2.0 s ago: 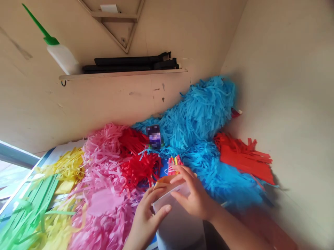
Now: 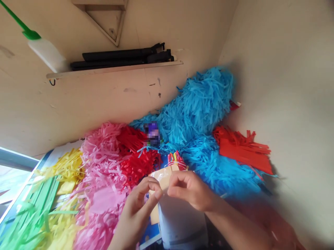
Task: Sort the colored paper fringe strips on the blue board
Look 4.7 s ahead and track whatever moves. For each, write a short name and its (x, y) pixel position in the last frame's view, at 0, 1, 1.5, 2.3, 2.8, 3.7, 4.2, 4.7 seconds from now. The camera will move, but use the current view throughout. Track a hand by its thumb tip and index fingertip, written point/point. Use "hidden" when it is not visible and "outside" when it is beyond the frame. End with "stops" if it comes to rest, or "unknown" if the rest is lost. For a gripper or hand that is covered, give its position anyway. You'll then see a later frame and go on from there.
white packet printed with colorful tassels: (182, 219) (182, 214) (183, 212) (181, 214) (180, 210) (190, 202) (191, 202) (192, 200)
left hand: (160, 190)/(159, 198) (166, 189)/(160, 171) (166, 198)/(164, 204) (166, 198)/(166, 199) (162, 195)/(162, 194) (167, 196)/(161, 210) (174, 196)/(168, 211) (176, 196)/(170, 209)
right hand: (166, 191)/(172, 196) (186, 174)/(184, 169) (193, 179)/(196, 162) (188, 184)/(189, 173) (183, 180)/(185, 170) (174, 205)/(176, 209) (175, 196)/(179, 206) (177, 193)/(181, 201)

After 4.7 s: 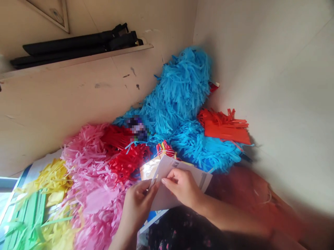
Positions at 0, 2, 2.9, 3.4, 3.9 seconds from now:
white packet printed with colorful tassels: (177, 182) hidden hidden hidden (145, 170)
tan cardboard sheet: (149, 170) (160, 183) (223, 130) stops
tied red and yellow fringe tassel bundle: (165, 151) (165, 151) (165, 151) (170, 171) hidden
right hand: (163, 179)/(168, 185) (150, 171)/(149, 162) (203, 129)/(206, 123) (164, 166)/(161, 151) unknown

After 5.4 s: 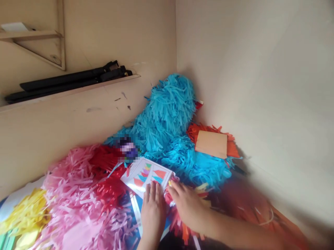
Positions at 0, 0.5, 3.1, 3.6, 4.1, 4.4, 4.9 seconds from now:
white packet printed with colorful tassels: (148, 179) (149, 178) (161, 196) (161, 187) (165, 225) (165, 220) (162, 222)
left hand: (158, 197)/(159, 185) (159, 197)/(161, 186) (139, 188)/(136, 191) unknown
right hand: (178, 198)/(167, 187) (174, 221)/(167, 196) unknown

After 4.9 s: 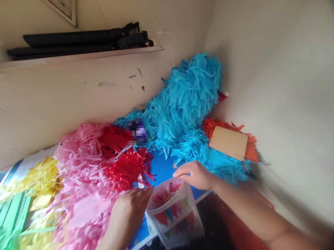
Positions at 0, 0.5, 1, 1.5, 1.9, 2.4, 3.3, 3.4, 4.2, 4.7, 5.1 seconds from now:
white packet printed with colorful tassels: (173, 214) (177, 216) (178, 220) (178, 223) (179, 222) (170, 215) (172, 230) (172, 230) (172, 226) stops
left hand: (151, 194)/(154, 191) (159, 189)/(162, 192) (155, 206)/(159, 197) (163, 201)/(166, 209) (160, 203)/(163, 211) (151, 221)/(156, 207) (147, 230)/(137, 224) (149, 228)/(140, 222) (148, 209)/(149, 210) (150, 210)/(154, 207) (157, 203)/(161, 198)
right hand: (179, 175)/(172, 178) (182, 178)/(175, 184) (184, 184)/(178, 191) (179, 193)/(177, 196) (178, 192)/(177, 196) (190, 194)/(185, 180) (184, 231)/(192, 200) (184, 229)/(190, 200) (184, 202)/(186, 196) (185, 198)/(183, 190) (181, 196)/(177, 191)

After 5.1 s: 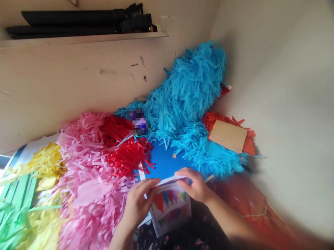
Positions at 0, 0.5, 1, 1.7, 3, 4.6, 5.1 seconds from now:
white packet printed with colorful tassels: (170, 206) (171, 207) (172, 208) (167, 212) (175, 206) (181, 205) (182, 205)
left hand: (157, 186)/(160, 182) (160, 183)/(164, 180) (160, 189)/(165, 183) (155, 192)/(152, 187) (170, 184)/(177, 170) unknown
right hand: (179, 181)/(176, 176) (179, 180)/(176, 178) (178, 184)/(177, 184) (174, 184)/(165, 187) (176, 189)/(179, 185) (182, 217)/(175, 200) (183, 215)/(176, 196)

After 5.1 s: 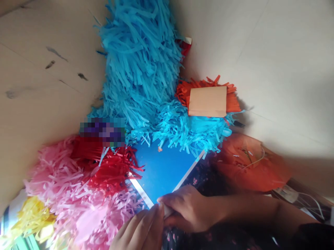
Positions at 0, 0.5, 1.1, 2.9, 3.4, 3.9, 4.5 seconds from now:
white packet printed with colorful tassels: (166, 215) (165, 212) (166, 210) (178, 230) (174, 220) (171, 212) (167, 215)
tan cardboard sheet: (208, 101) (208, 101) (208, 101) (179, 190) (166, 194) (167, 190) (169, 183)
right hand: (166, 231)/(159, 206) (170, 209)/(163, 200) (172, 189)/(169, 188) (170, 181)/(167, 184) (177, 184)/(168, 172) (170, 170)/(170, 166) (173, 162)/(175, 160)

